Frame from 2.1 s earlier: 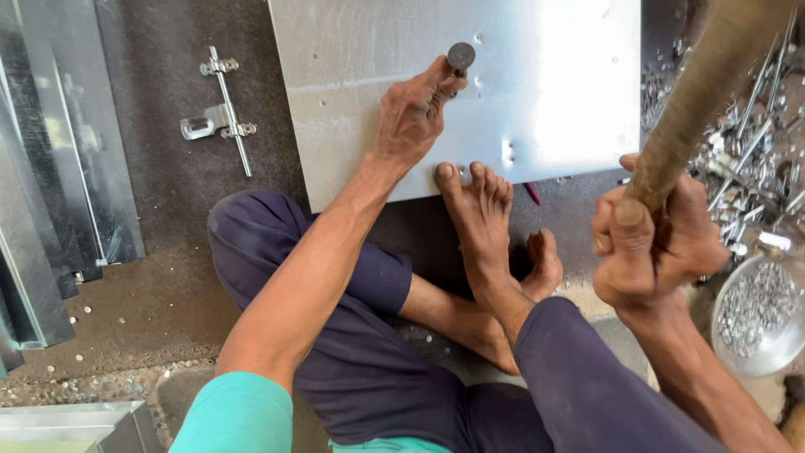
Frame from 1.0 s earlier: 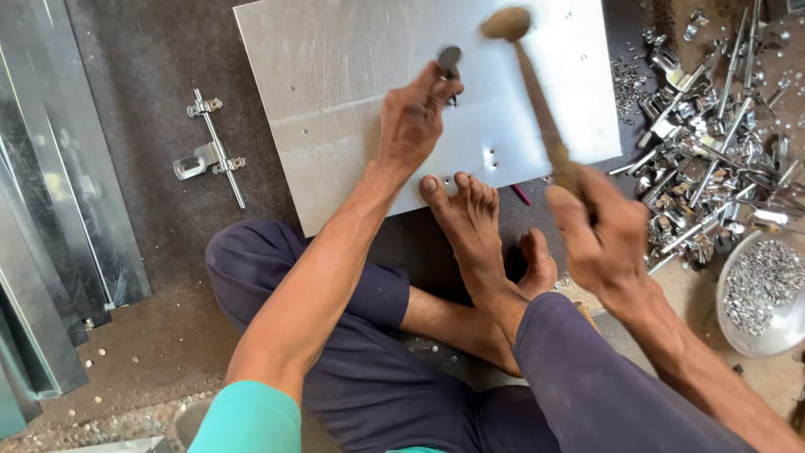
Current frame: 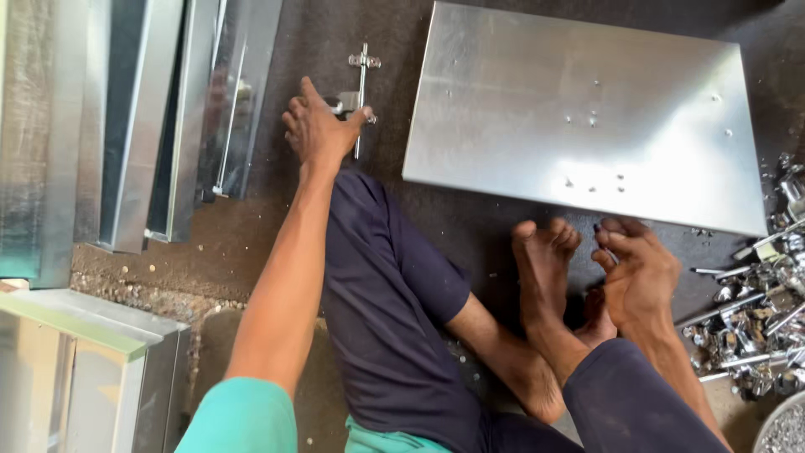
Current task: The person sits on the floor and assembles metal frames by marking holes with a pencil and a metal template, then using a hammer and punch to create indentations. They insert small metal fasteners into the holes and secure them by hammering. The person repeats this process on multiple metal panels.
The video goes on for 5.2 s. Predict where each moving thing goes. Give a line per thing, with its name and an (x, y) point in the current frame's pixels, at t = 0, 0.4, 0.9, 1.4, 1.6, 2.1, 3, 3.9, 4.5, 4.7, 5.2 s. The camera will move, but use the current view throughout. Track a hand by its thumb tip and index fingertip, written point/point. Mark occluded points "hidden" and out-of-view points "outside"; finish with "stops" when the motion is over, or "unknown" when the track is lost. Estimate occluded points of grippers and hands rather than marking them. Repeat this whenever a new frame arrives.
steel punch: (484, 254) (495, 272) stops
rimmed sheet metal panel: (582, 120) (582, 120) (582, 120) (582, 120) (582, 120) (582, 120) (582, 120) (582, 120) outside (732, 15) (581, 78)
latch bolt rod with hasp: (361, 101) (342, 96) (366, 83) (351, 85) (309, 107) (315, 124) stops
small metal latch bracket: (366, 117) (338, 109) (374, 93) (344, 104) (285, 127) (341, 153) (568, 180) (584, 150) hidden hidden hidden
left hand: (366, 114)/(302, 75) (316, 150)/(306, 107) (345, 125)/(330, 102) (318, 117)/(307, 81) (297, 143)/(280, 102) (349, 189)/(346, 180) (542, 204)/(548, 190) (547, 146)/(553, 142) (527, 207)/(542, 134) (648, 271)/(678, 241) (517, 168)/(532, 163)
right hand: (617, 244)/(614, 228) (694, 228)/(700, 217) (695, 208)/(709, 203) (663, 211)/(671, 200) (654, 212)/(653, 208) (623, 228)/(625, 223) (604, 185)/(596, 176) (587, 156)/(588, 143) (650, 143)/(683, 127) (786, 104)/(798, 103) (608, 159)/(595, 166)

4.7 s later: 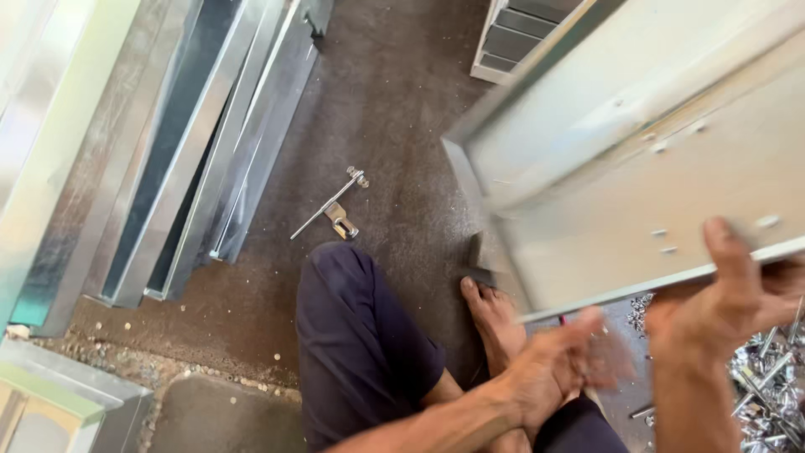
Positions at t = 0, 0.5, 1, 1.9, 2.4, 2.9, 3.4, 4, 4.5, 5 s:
wooden-handled hammer: hidden hidden hidden hidden (622, 413) (586, 293) (600, 273) (589, 303) (663, 223) (643, 236)
rimmed sheet metal panel: (648, 157) (548, 187) (520, 152) (508, 176) (496, 195) (518, 194) (523, 190) (526, 188) (542, 186) (546, 190)
left hand: (598, 322)/(621, 305) (502, 247)/(514, 245) (513, 201)/(519, 204) (504, 263)/(499, 265) (499, 257)/(498, 249) (510, 257)/(502, 241) (514, 255)/(505, 237) (510, 260)/(498, 236) (536, 246)/(530, 250) (531, 253)/(516, 237)
right hand: (690, 218)/(700, 219) (573, 248)/(563, 254) (530, 272)/(540, 252) (596, 273)/(600, 277) outside (589, 349)/(588, 355) (599, 342)/(609, 350) (590, 349)/(606, 347) (603, 263)/(628, 268) (617, 285)/(619, 297)

